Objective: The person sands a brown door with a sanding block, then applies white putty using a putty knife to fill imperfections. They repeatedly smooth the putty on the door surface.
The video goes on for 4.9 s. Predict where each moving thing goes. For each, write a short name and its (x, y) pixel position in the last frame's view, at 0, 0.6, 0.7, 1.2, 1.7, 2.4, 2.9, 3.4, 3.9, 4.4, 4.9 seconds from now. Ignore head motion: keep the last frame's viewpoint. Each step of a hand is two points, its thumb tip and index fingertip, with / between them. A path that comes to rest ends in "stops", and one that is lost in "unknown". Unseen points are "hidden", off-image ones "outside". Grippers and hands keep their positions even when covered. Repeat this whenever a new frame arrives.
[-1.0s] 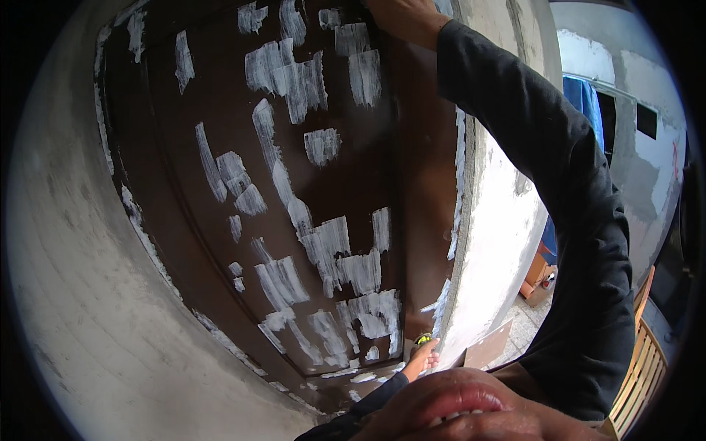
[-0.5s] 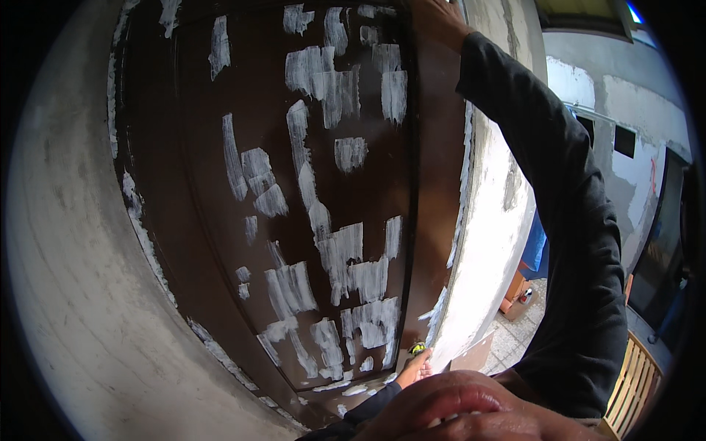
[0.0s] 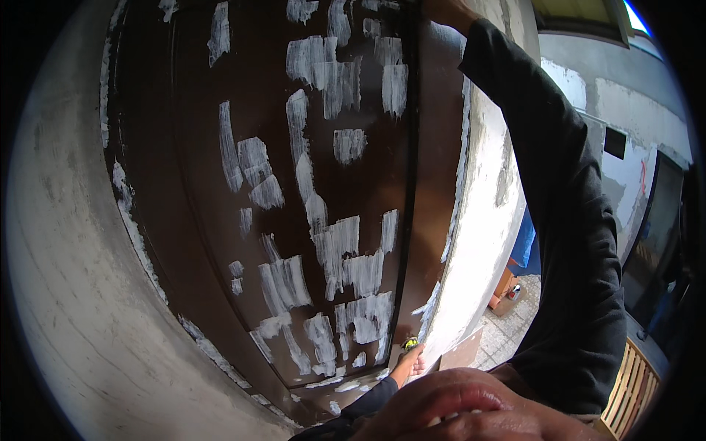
dark sanding block: hidden (405, 3) hidden hidden hidden outside outside outside outside outside outside
left hand: (424, 346)/(422, 359) (420, 352)/(418, 365) (419, 353)/(417, 365) (414, 351)/(412, 366) (291, 98)/(299, 54) (396, 90)/(379, 88) unknown
right hand: (421, 9)/outside (405, 16)/outside (398, 12)/outside (409, 20)/outside (424, 37)/(408, 4) (451, 3)/outside outside (472, 1)/outside outside outside outside

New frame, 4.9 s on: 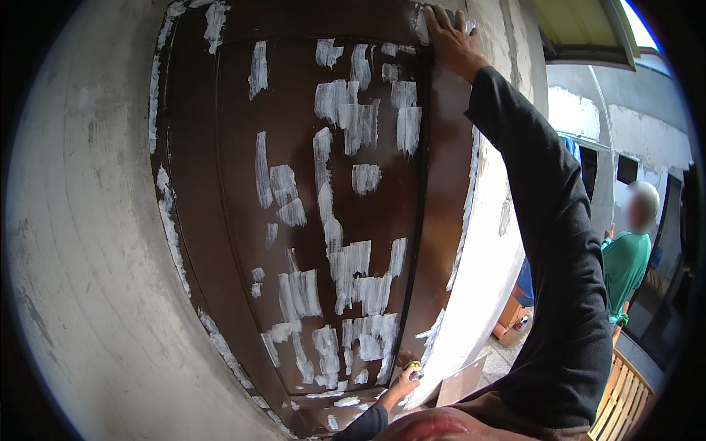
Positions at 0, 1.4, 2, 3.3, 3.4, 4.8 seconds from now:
dark sanding block: (443, 20) (441, 26) (430, 20) (409, 48) (412, 50) (426, 44)
left hand: (419, 382)/(419, 369) (405, 382)/(410, 366) (405, 384)/(411, 369) (392, 383)/(401, 369) (392, 383)/(401, 368) (397, 380)/(404, 362)
right hand: (436, 44)/(422, 11) (435, 43)/(429, 12) (426, 39)/(412, 10) (412, 66)/(394, 34) (415, 68)/(397, 36) (427, 65)/(419, 36)

